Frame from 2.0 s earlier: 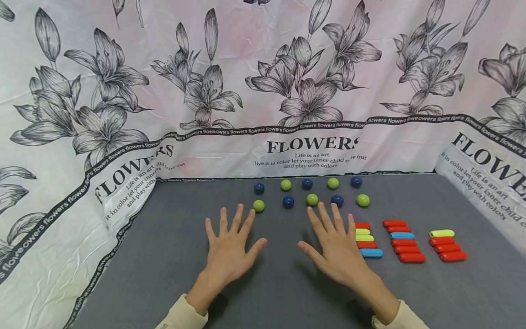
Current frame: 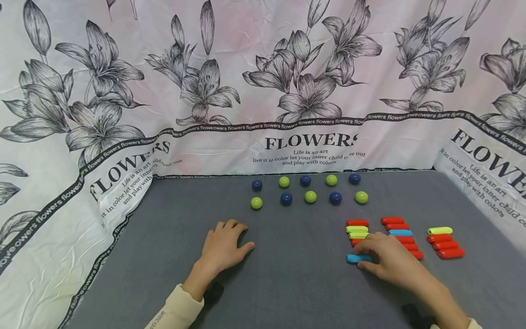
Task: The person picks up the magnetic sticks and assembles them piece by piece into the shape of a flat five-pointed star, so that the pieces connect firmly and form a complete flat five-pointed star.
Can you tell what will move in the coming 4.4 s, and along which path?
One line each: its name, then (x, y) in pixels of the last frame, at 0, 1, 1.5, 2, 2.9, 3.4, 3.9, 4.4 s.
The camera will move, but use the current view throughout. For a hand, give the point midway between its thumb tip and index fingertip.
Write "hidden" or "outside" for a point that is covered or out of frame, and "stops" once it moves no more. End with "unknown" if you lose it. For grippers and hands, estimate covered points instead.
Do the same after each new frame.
light blue magnetic stick: (359, 259) (313, 250) (308, 251) (284, 261) (275, 256) (274, 258) (269, 254) (267, 251)
green magnetic ball: (256, 203) (257, 202) (257, 231) (268, 251) (266, 240) (267, 238) (258, 243) (254, 243)
left hand: (254, 235) (264, 202) (265, 233) (275, 253) (275, 240) (279, 257) (275, 255) (273, 253)
right hand: (357, 261) (313, 254) (307, 256) (286, 265) (285, 266) (286, 260) (296, 208) (284, 204)

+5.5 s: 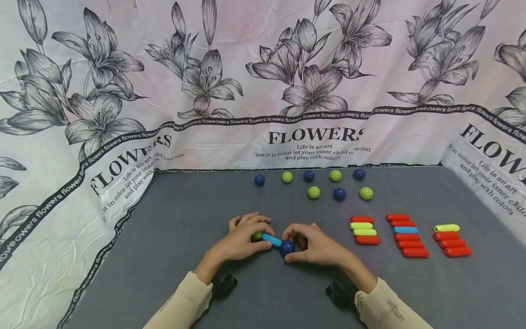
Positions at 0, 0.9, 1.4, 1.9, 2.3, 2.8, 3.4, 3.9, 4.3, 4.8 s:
light blue magnetic stick: (272, 240) (278, 242) (273, 232) (272, 230) (272, 229) (271, 230) (266, 225) (266, 226) (268, 235) (266, 222)
green magnetic ball: (257, 237) (267, 224) (271, 219) (268, 218) (269, 217) (267, 219) (264, 215) stops
dark blue magnetic ball: (287, 248) (285, 255) (276, 250) (277, 248) (277, 248) (277, 248) (270, 243) (270, 243) stops
red magnetic stick: (367, 240) (368, 241) (368, 241) (347, 240) (313, 253) (292, 255) (285, 256) stops
left hand: (277, 240) (289, 250) (285, 253) (286, 250) (288, 249) (286, 250) (280, 248) (283, 245) (284, 246) (287, 252)
right hand: (287, 249) (324, 241) (366, 242) (342, 243) (310, 255) (293, 259) (301, 249) (336, 221) (326, 207) (310, 199)

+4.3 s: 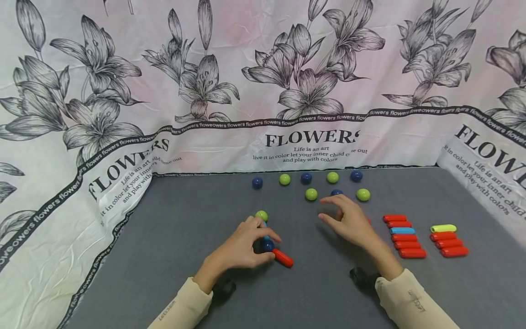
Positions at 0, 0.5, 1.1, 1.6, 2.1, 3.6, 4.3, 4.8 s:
light blue magnetic stick: (265, 237) (263, 224) (257, 220) (261, 225) (262, 225) (280, 243) (297, 265) (306, 270)
green magnetic ball: (261, 217) (260, 213) (257, 212) (259, 211) (262, 212) (263, 245) (288, 282) (300, 289)
dark blue magnetic ball: (266, 246) (265, 248) (261, 243) (261, 242) (262, 239) (296, 241) (307, 247) (312, 248)
red magnetic stick: (283, 258) (281, 255) (276, 248) (277, 249) (276, 250) (304, 226) (295, 234) (299, 237)
green magnetic ball: (311, 195) (308, 201) (295, 246) (292, 257) (291, 259) (308, 213) (287, 222) (289, 225)
left hand: (282, 248) (285, 254) (279, 248) (280, 246) (271, 238) (278, 247) (300, 276) (300, 268)
right hand: (323, 209) (307, 201) (293, 249) (292, 259) (292, 262) (308, 219) (297, 235) (301, 238)

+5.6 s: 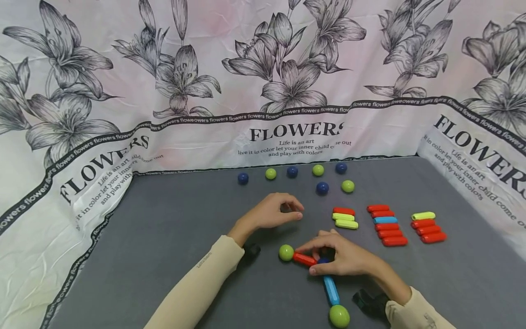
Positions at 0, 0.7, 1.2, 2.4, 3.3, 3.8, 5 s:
light blue magnetic stick: (331, 291) (333, 292) (333, 291) (319, 281) (328, 287) (347, 305) (346, 305)
green magnetic ball: (339, 316) (342, 316) (343, 316) (320, 306) (327, 312) (342, 323) (343, 324)
dark blue magnetic ball: (324, 262) (324, 261) (324, 262) hidden hidden (349, 282) (349, 282)
red magnetic stick: (304, 260) (304, 261) (304, 262) (301, 246) (322, 260) (335, 269) (335, 269)
green magnetic ball: (286, 252) (286, 256) (285, 257) (287, 237) (298, 239) (317, 249) (316, 248)
red magnetic stick: (344, 211) (344, 211) (339, 210) (272, 230) (281, 240) (298, 248) (298, 247)
yellow magnetic stick: (344, 217) (344, 217) (344, 217) (344, 217) (344, 217) (344, 217) (294, 214)
left hand: (306, 213) (348, 211) (342, 216) (280, 231) (290, 240) (313, 226) (293, 214)
right hand: (307, 259) (307, 260) (307, 260) (300, 249) (304, 242) (312, 251) (312, 250)

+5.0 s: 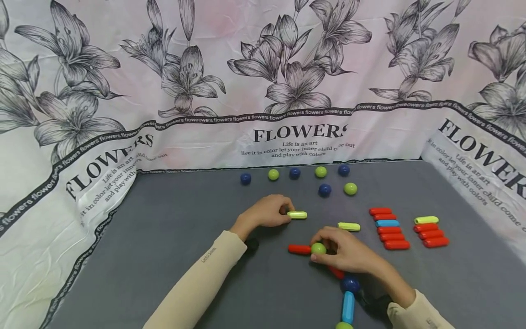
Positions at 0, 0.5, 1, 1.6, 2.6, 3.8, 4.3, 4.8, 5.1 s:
light blue magnetic stick: (348, 307) (333, 290) (332, 290) (332, 289) (324, 295) (323, 297) (319, 291) stops
green magnetic ball: (344, 326) (325, 312) (325, 312) (324, 311) (316, 319) (314, 320) (308, 312) (303, 306) (306, 309)
dark blue magnetic ball: (350, 284) (339, 272) (339, 271) (338, 269) (330, 276) (331, 278) (327, 273) stops
red magnetic stick: (337, 271) (328, 258) (327, 259) (327, 258) (320, 264) (321, 266) (318, 263) stops
green magnetic ball: (318, 249) (313, 238) (313, 238) (311, 237) (304, 241) (304, 244) (304, 239) stops
red magnetic stick: (300, 249) (296, 234) (296, 234) (294, 234) (285, 239) (286, 241) (286, 237) stops
yellow magnetic stick: (297, 215) (280, 214) stops
dark blue magnetic ball: (246, 179) (246, 179) (246, 179) (247, 211) (267, 237) (269, 236) (268, 234) (270, 225) (270, 228)
left hand: (296, 215) (279, 215) (255, 177) (257, 211) (276, 238) (277, 236) (277, 236) (278, 227) (278, 229)
right hand: (314, 251) (309, 237) (304, 237) (303, 236) (293, 240) (291, 244) (291, 239) stops

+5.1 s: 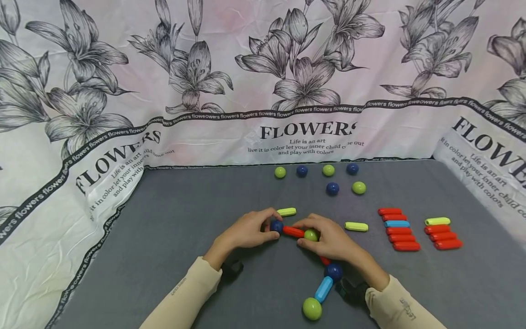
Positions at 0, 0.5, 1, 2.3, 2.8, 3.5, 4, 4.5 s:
light blue magnetic stick: (324, 289) (324, 289) (324, 291) (320, 290) (320, 290) (319, 291) (315, 293) (314, 293)
green magnetic ball: (312, 309) (311, 308) (311, 311) (307, 307) (307, 308) (305, 309) (300, 309) (298, 309)
yellow magnetic stick: (286, 212) (286, 212) (286, 212) (262, 232) (266, 229) (267, 225) stops
dark blue magnetic ball: (276, 227) (276, 228) (277, 230) (278, 225) (280, 223) (282, 221) stops
left hand: (285, 228) (284, 230) (280, 228) (266, 233) (272, 233) (274, 228) (273, 229) (276, 222)

